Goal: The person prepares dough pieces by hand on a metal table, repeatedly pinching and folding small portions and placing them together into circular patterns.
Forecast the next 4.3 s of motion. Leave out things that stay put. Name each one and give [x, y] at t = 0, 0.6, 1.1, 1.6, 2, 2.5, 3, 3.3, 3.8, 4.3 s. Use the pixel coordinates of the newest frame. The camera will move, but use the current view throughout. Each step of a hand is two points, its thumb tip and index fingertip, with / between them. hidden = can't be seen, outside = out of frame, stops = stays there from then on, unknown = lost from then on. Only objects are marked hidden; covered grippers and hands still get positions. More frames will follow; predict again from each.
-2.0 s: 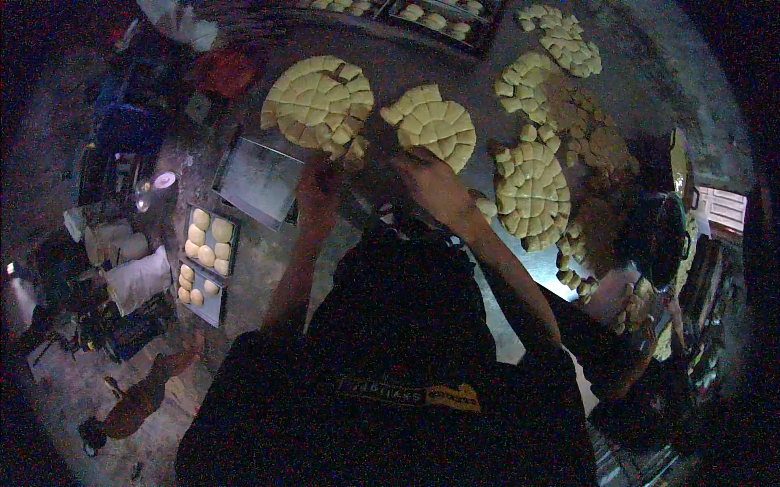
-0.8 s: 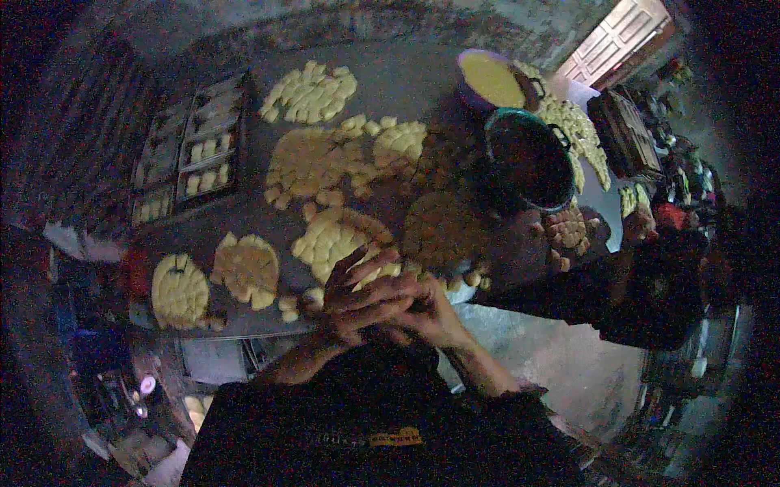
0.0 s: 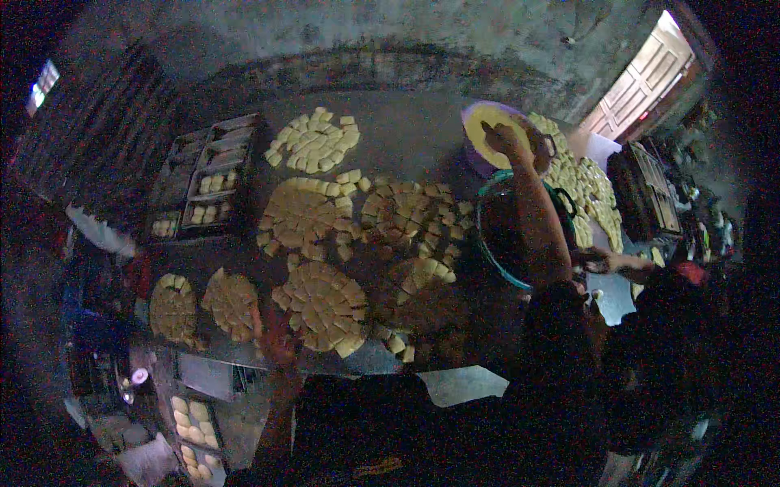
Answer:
small dough piece: [490, 129] [456, 129] [307, 335] [271, 327] [269, 351] [284, 317] [278, 319] [278, 362] [243, 358] hidden
left hand: [271, 331]/[262, 303] [260, 354]/[258, 329] [290, 333]/[290, 311] [273, 328]/[269, 311] [258, 350]/[263, 333] [258, 319]/[262, 311] [280, 342]/[279, 324] [280, 363]/[283, 350] [198, 368]/[205, 357] [220, 361]/[215, 349]
right hand: [478, 126]/[484, 121] [469, 121]/[467, 114] [307, 311]/[307, 307] [291, 356]/[274, 335] [282, 368]/[284, 357] [295, 339]/[293, 326] [280, 332]/[279, 322] [296, 388]/[275, 375] [253, 360]/[236, 347] [265, 337]/[260, 322]

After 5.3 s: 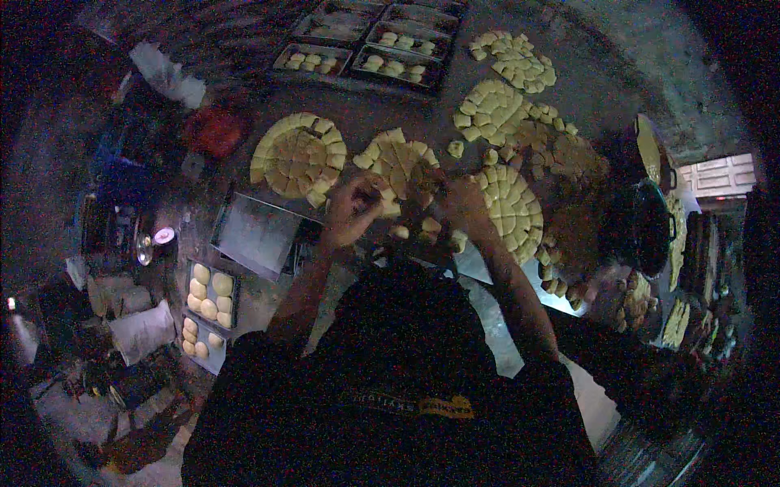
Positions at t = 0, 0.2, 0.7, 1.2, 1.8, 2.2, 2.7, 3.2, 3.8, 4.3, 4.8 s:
small wedge of dough: [379, 192] [378, 125] [371, 113] stops
small dough piece: hidden hidden [501, 241] [537, 278] [584, 282] [625, 249] [588, 250] [525, 253] [462, 224] [459, 245] [496, 261]
left hand: [385, 201]/[386, 180] [388, 145]/[386, 127] [451, 214]/[456, 201] [533, 299]/[546, 274] [573, 315]/[588, 242] [573, 245]/[535, 181] [551, 236]/[529, 203] [509, 233]/[515, 226] [440, 234]/[450, 219] [451, 253]/[457, 237] [493, 249]/[499, 244]
right hand: [441, 199]/[445, 186] [426, 209]/[431, 195] [500, 255]/[504, 240] [526, 284]/[535, 277] [592, 294]/[584, 284] [632, 231]/[634, 224] [633, 226]/[623, 236] [555, 251]/[535, 235] [481, 279]/[484, 233] [478, 256]/[476, 234] [509, 275]/[509, 258]

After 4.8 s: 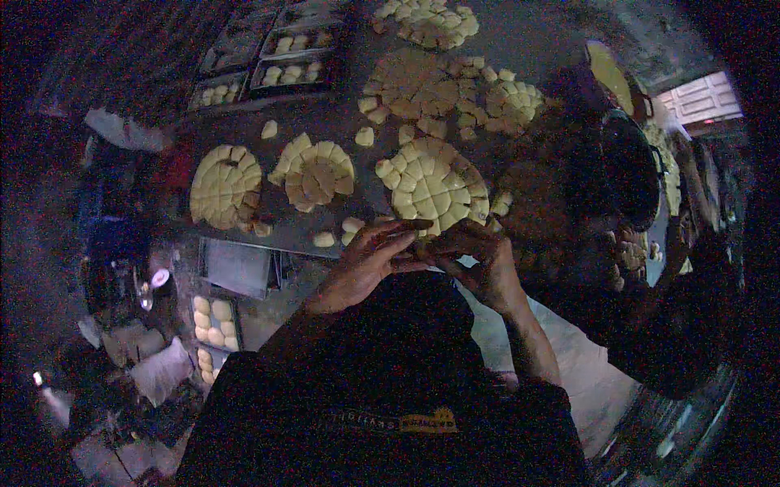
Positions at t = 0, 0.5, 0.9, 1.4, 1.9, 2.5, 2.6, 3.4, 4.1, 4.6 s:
small dough piece: [423, 247] [407, 271] [326, 235] hidden hidden hidden hidden hidden hidden hidden
bunch of shaped dough balls: hidden [374, 230] [359, 230] [343, 230] [330, 231] [287, 107] [269, 84] [250, 46] [235, 54] [235, 54]
left hand: [411, 236]/[424, 227] [392, 273]/[393, 255] [321, 254]/[309, 238] [342, 235]/[341, 205] [259, 252]/[247, 232] [278, 335]/[275, 334] [282, 340]/[279, 339] [290, 339]/[290, 338] [288, 343]/[288, 343] [287, 351]/[287, 349]
right hand: [446, 258]/[438, 240] [415, 281]/[402, 262] [338, 230]/[323, 215] [362, 232]/[349, 200] [357, 245]/[340, 229] [288, 107]/[281, 93] [266, 86]/[262, 73] [271, 50]/[257, 43] [241, 80]/[237, 71] [245, 93]/[242, 84]

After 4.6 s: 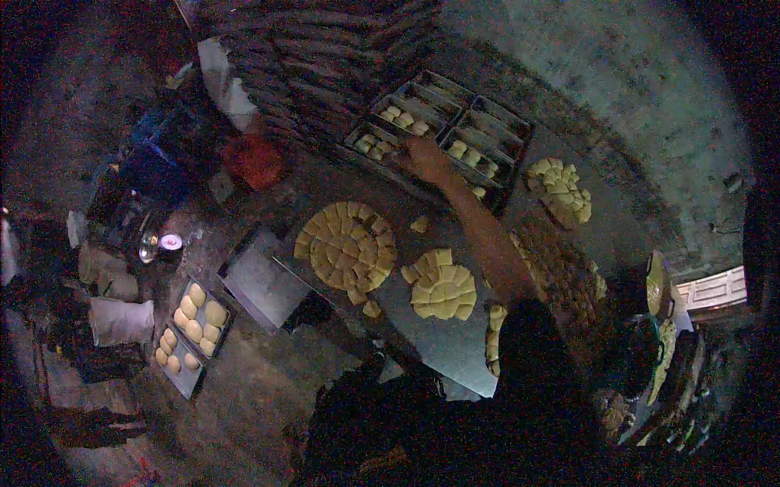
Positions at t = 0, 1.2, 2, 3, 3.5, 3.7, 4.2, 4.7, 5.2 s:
small dough piece: hidden hidden [651, 275] [599, 308] [475, 338] [488, 365] [519, 376] [525, 379] [467, 366]
left hand: [291, 396]/[289, 394] [548, 425]/[561, 422] [536, 339]/[535, 325] [512, 337]/[517, 326] [473, 351]/[471, 334] [482, 370]/[490, 358] [521, 380]/[521, 372] [532, 389]/[531, 369] [470, 358]/[474, 346]
right hand: [405, 166]/[404, 154] [535, 416]/[544, 408] [650, 277]/[650, 271] [607, 303]/[591, 299] [489, 369]/[489, 347] [495, 396]/[500, 378] [530, 392]/[538, 379] [541, 391]/[546, 379] [486, 399]/[492, 377]

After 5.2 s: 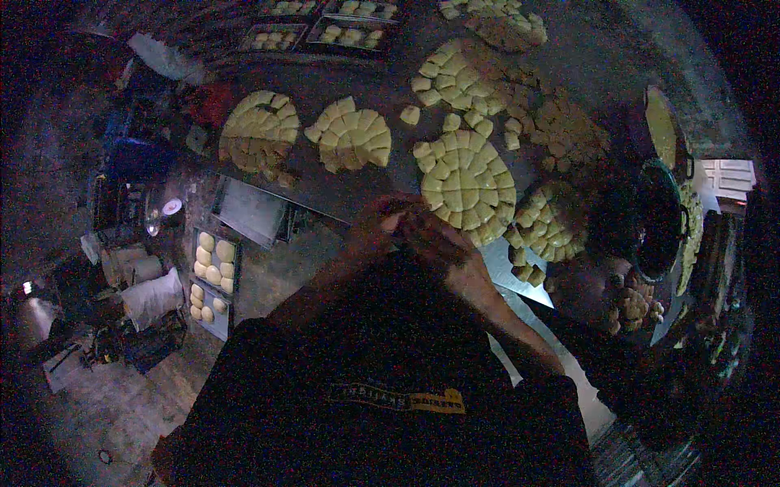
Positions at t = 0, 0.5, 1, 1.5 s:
small dough piece: [403, 224] [394, 213] [384, 202] [384, 202]
small dough piece: hidden hidden [389, 143] [491, 207]
left hand: [408, 215]/[413, 201] [270, 172]/[292, 154] [328, 174]/[337, 157] [479, 213]/[486, 186]
right hand: [420, 260]/[413, 229] [390, 203]/[383, 187] [397, 132]/[399, 116] [490, 217]/[507, 198]

